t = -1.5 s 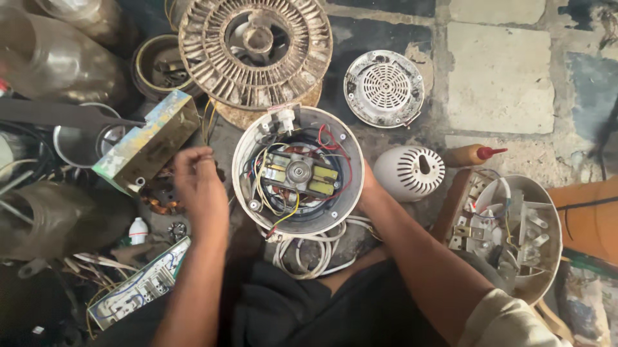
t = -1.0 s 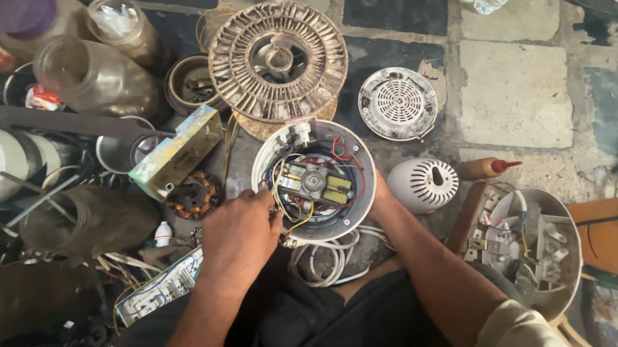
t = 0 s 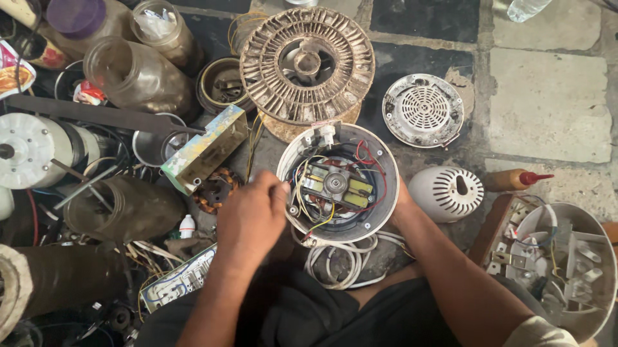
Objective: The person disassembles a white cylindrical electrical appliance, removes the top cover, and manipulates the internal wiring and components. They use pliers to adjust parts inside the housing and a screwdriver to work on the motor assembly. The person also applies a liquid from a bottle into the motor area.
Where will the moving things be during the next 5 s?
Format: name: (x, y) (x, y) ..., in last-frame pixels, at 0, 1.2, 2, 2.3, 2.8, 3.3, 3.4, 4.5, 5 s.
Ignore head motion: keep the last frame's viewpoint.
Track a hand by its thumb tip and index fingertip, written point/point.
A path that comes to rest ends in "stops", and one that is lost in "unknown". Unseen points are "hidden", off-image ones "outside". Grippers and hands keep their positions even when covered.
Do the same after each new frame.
left hand: (283, 186)/(274, 190) (300, 183)/(312, 180) stops
right hand: (382, 164)/(360, 167) (383, 156)/(359, 160) (390, 155)/(363, 160) stops

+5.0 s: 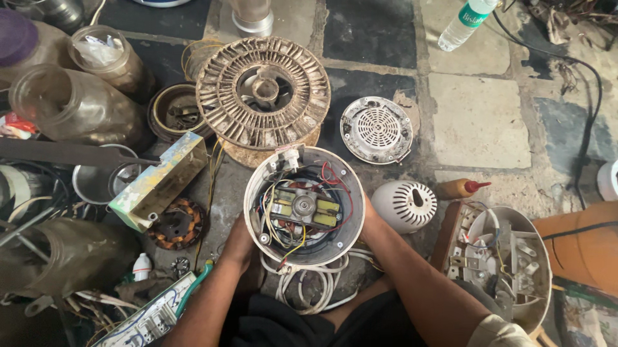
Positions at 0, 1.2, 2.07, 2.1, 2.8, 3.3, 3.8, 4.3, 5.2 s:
white cylindrical motor housing: (304, 206) (305, 207) (308, 207) (305, 207) (304, 217) (304, 207) (302, 206) (291, 211) (299, 209)
left hand: (260, 209)/(272, 202) (262, 208)/(273, 203) (255, 207)/(271, 206) (253, 206)/(271, 204) (245, 207)/(261, 193) (244, 200)/(272, 193) (234, 192)/(253, 170) (234, 189)/(247, 169) (293, 222)/(296, 211)
right hand: (344, 175)/(320, 180) (342, 178)/(318, 184) (341, 178)/(316, 184) (340, 178)/(316, 184) (341, 179)/(316, 184) (343, 178)/(318, 182) (346, 175)/(324, 176) (334, 163)/(312, 157) (353, 163)/(349, 143)

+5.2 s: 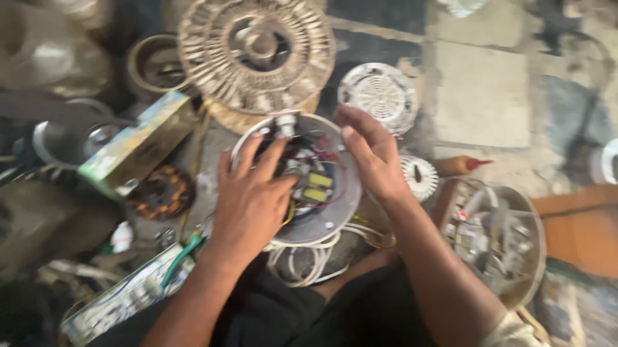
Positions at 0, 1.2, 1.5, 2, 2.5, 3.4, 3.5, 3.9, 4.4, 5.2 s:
white cylindrical motor housing: (296, 179) (268, 188) (268, 188) (268, 188) (283, 174) stops
oil bottle with red nozzle: (460, 166) (447, 156) (380, 229) (388, 146) (321, 138) (315, 142) stops
left hand: (288, 193)/(292, 181) (332, 238)/(325, 201) (365, 261)/(345, 212) (299, 206)/(261, 160) (225, 140)/(216, 128) (226, 139)/(221, 128) stops
right hand: (357, 130)/(353, 108) (455, 176)/(449, 142) (389, 252)/(372, 178) (352, 172)/(372, 130) (346, 137)/(323, 117) (340, 139)/(317, 123) stops

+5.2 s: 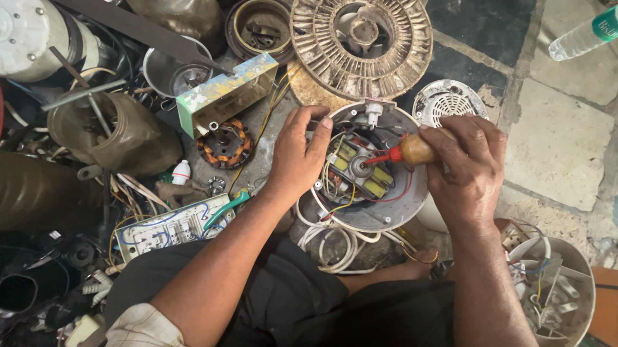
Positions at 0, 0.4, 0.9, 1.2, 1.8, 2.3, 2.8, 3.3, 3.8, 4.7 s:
white cylindrical motor housing: (370, 167) (369, 167) (369, 167) (371, 168) (371, 166) (370, 168) (365, 168) (341, 170) (344, 170) (361, 173)
oil bottle with red nozzle: (414, 149) (413, 150) (427, 148) (504, 124) (445, 153) (440, 160) (431, 166) stops
left hand: (327, 121)/(324, 112) (327, 120)/(323, 112) (326, 121)/(322, 112) (334, 132)/(321, 113) (331, 134)/(320, 112) (330, 133)/(320, 113) (316, 140)/(305, 141) (299, 142)/(294, 135) (304, 140)/(297, 136) (318, 138)/(312, 135)
right hand: (435, 155)/(425, 135) (435, 156)/(424, 135) (438, 154)/(440, 126) (465, 135)/(498, 117) (424, 157)/(444, 149) (426, 163)/(440, 152) (457, 143)/(469, 120) (384, 161)/(370, 160) (387, 160)/(365, 160) (387, 153)/(365, 153)

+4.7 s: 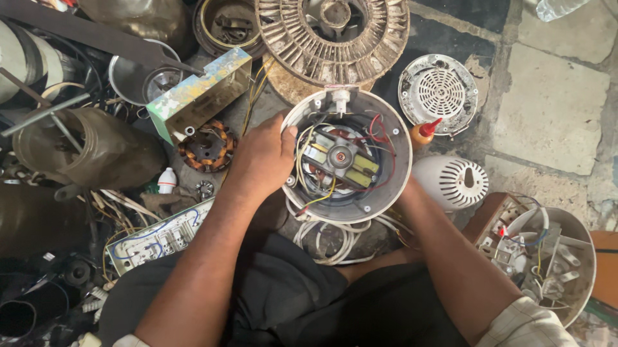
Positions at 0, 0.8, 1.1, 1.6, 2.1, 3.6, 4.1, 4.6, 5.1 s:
white cylindrical motor housing: (345, 157) (364, 147) (355, 186) (355, 186) (355, 186) (355, 186) (339, 189) (344, 183) (342, 182)
green-handled screwdriver: hidden hidden hidden outside outside outside (410, 284) (385, 233) (401, 249)
left hand: (291, 127)/(287, 124) (211, 105)/(193, 83) (264, 215)/(260, 202) (239, 230)/(247, 218) (247, 224)/(237, 210) unknown
right hand: (370, 133)/(349, 136) (409, 157)/(412, 149) (458, 212)/(472, 186) (266, 261)/(262, 246) outside outside (431, 235)/(473, 212) (416, 197)/(455, 174) (421, 214)/(452, 181)

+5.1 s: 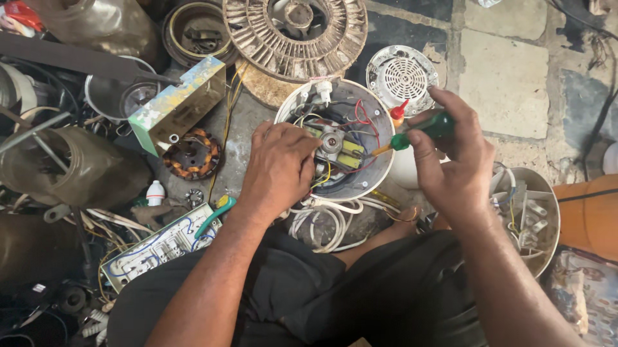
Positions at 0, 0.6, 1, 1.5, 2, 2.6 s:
green-handled screwdriver: (408, 138) (394, 142) (382, 155) (362, 168) (377, 168) (363, 92)
left hand: (311, 158)/(317, 143) (310, 156)/(319, 136) (322, 156)/(337, 121) (323, 148)/(334, 134) (322, 151)/(333, 136) (357, 189)/(352, 159)
right hand: (415, 133)/(438, 92) (400, 142)/(410, 115) (400, 157)/(391, 138) (398, 159)/(406, 149) (410, 162)/(408, 158) (380, 109)/(382, 84)

